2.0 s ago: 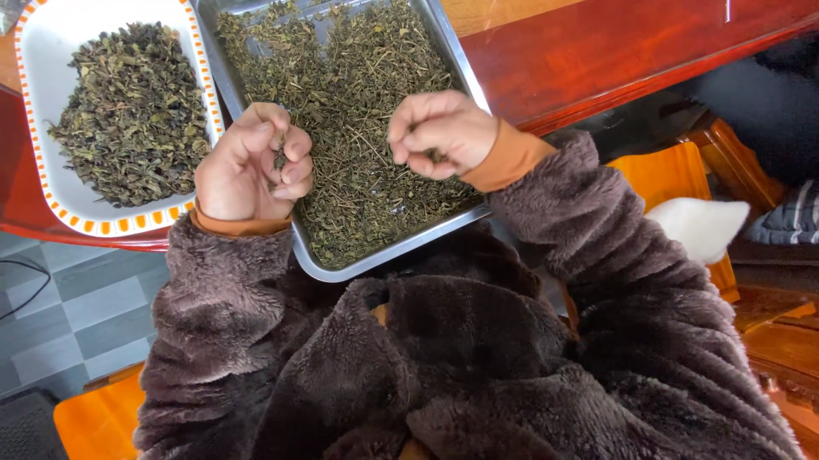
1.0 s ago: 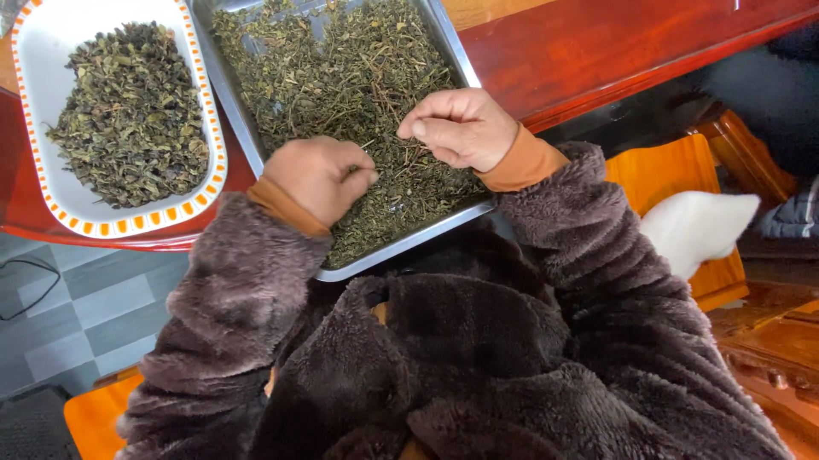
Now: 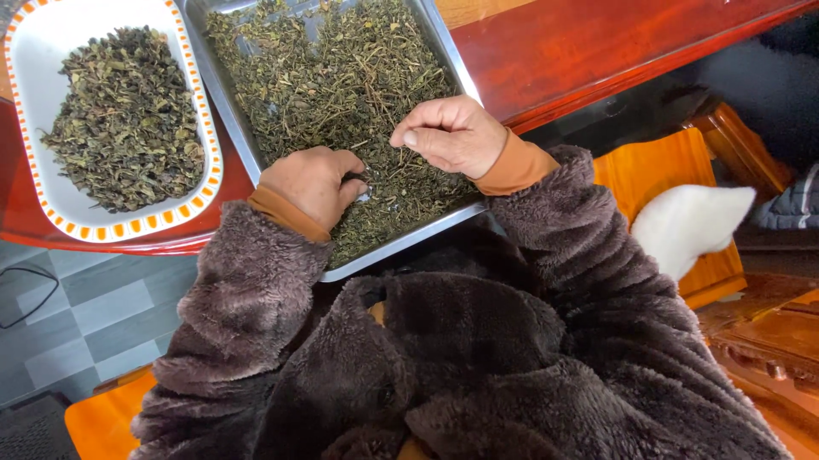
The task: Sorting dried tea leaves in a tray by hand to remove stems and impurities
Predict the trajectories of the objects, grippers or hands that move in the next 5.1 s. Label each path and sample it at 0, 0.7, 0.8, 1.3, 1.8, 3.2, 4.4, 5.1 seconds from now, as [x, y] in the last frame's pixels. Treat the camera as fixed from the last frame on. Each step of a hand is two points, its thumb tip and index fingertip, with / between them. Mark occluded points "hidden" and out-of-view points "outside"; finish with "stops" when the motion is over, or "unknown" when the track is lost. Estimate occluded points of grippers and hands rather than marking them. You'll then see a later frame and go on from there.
small bunch of dried tea leaves: hidden [306, 161] [298, 161] [282, 178] [298, 157] hidden hidden [296, 164]
left hand: [358, 183]/[361, 170] [345, 152]/[350, 153] [344, 148]/[344, 147] [289, 149]/[297, 143] [324, 150]/[328, 142] [353, 170]/[350, 172] [380, 158]/[384, 156] [300, 125]/[307, 130]
right hand: [405, 136]/[394, 142] [388, 154]/[377, 159] [378, 163]/[371, 170] [331, 171]/[340, 168] [367, 134]/[374, 146] [410, 162]/[410, 156] [424, 112]/[412, 116] [409, 139]/[405, 147]

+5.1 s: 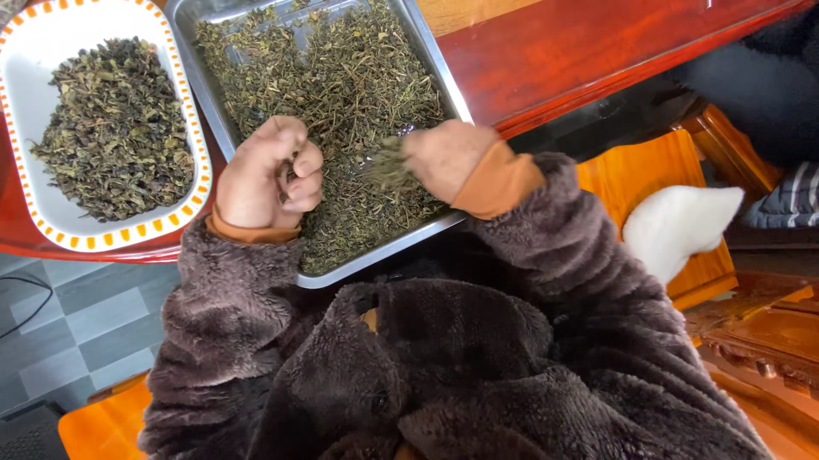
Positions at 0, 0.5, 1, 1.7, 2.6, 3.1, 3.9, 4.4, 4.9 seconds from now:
small bunch of dried tea leaves: [288, 172] [284, 186] hidden hidden hidden hidden [311, 180] [277, 199] [282, 193]
left hand: [291, 135]/[299, 139] [284, 143]/[308, 155] [332, 180]/[331, 173] [358, 192]/[362, 186] [347, 182]/[351, 176] [343, 192]/[339, 198] [331, 177]/[334, 177] [290, 159]/[309, 170] [331, 192]/[333, 181]
right hand: [399, 146]/[396, 154] [407, 149]/[404, 156] [401, 139]/[397, 144] [396, 183]/[389, 181] [423, 128]/[420, 138] [400, 135]/[398, 161] [383, 145]/[371, 149] [378, 194]/[384, 193] [383, 195]/[389, 190]

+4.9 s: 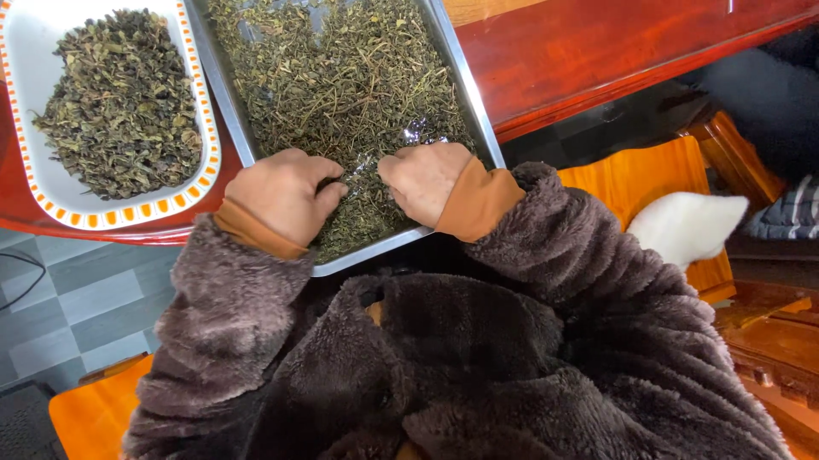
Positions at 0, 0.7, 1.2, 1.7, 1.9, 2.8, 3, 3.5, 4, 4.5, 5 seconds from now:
left hand: [341, 182]/[343, 171] [347, 162]/[347, 166] [299, 153]/[305, 151] [400, 231]/[395, 238] [361, 193]/[362, 191] [333, 137]/[330, 124] [346, 138]/[331, 126] [357, 138]/[343, 116] [341, 137]/[340, 131] [345, 132]/[342, 131] [346, 129]/[339, 132]
right hand: [393, 188]/[400, 183] [431, 195]/[418, 192] [430, 145]/[425, 154] [442, 198]/[438, 208] [418, 158]/[411, 171] [390, 164]/[390, 158] [392, 157]/[391, 157] [431, 127]/[439, 97] [401, 142]/[404, 145] [404, 116]/[411, 134] [398, 114]/[406, 117]

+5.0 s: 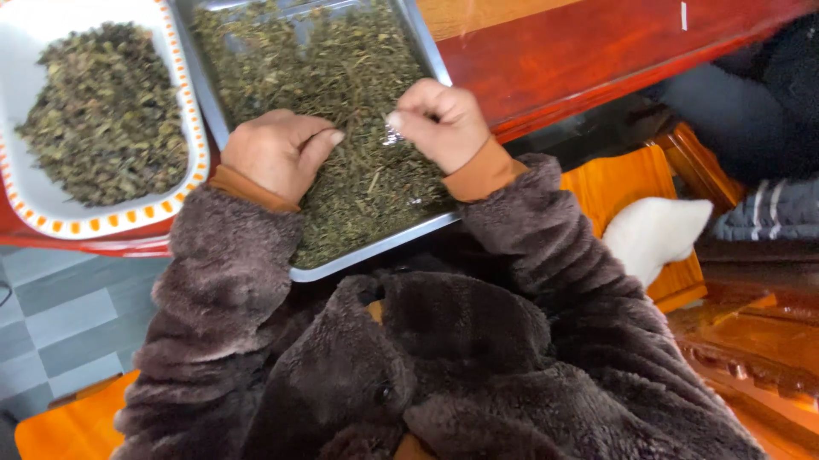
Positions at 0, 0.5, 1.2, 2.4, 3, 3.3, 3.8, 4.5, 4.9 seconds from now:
left hand: [337, 132]/[330, 136] [97, 76]/[155, 75] outside [343, 140]/[335, 115] [352, 130]/[354, 115] [315, 97]/[319, 78] [318, 98]/[326, 88] [298, 82]/[315, 69] [298, 86]/[317, 74]
right hand: [388, 118]/[396, 121] [351, 6]/[331, 38] outside outside/[364, 27] outside/[374, 6] [377, 35]/[357, 27] [402, 60]/[381, 57] [380, 77]/[373, 82] [360, 104]/[349, 101]

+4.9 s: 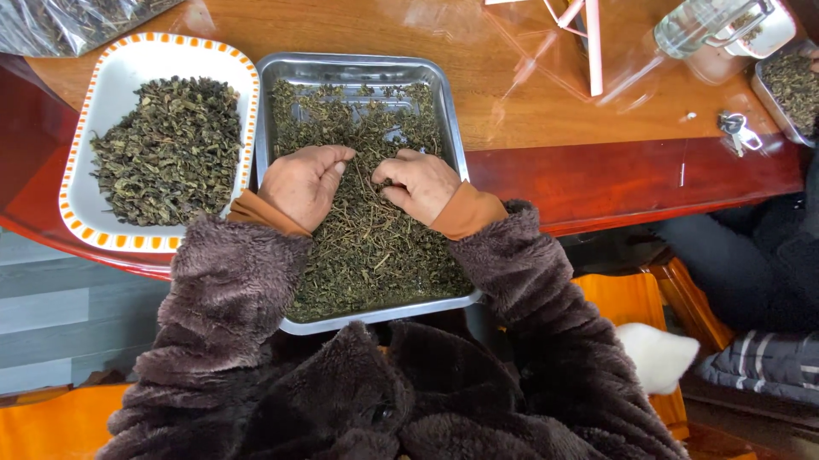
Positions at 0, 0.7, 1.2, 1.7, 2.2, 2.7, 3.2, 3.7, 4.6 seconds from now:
left hand: [337, 163]/[355, 156] [341, 166]/[357, 157] [350, 171]/[357, 159] [369, 217]/[366, 201] [368, 226]/[371, 221] [357, 196]/[360, 188] [352, 196]/[361, 193] [351, 194]/[360, 192] [349, 186]/[359, 187]
right hand: [386, 188]/[377, 183] [375, 192]/[364, 190] [387, 166]/[383, 165] [398, 166]/[400, 162] [426, 180]/[426, 176] [451, 187]/[443, 178] [420, 208]/[413, 204] [443, 185]/[440, 187] [420, 201]/[414, 208]

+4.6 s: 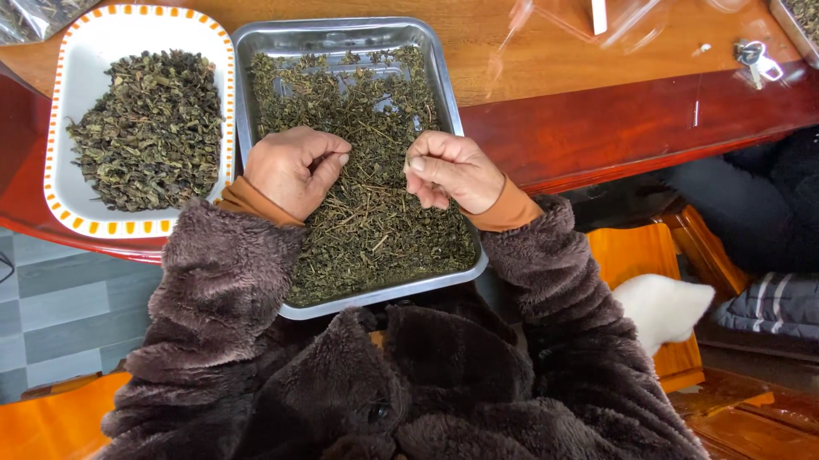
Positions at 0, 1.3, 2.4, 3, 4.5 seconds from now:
left hand: [339, 151]/[349, 151] [337, 179]/[344, 167] [371, 233]/[374, 214] [314, 205]/[317, 200] [358, 208]/[350, 219]
right hand: [415, 161]/[409, 169] [407, 182]/[398, 180] [440, 161]/[409, 170] [408, 192]/[401, 190] [410, 243]/[404, 243]

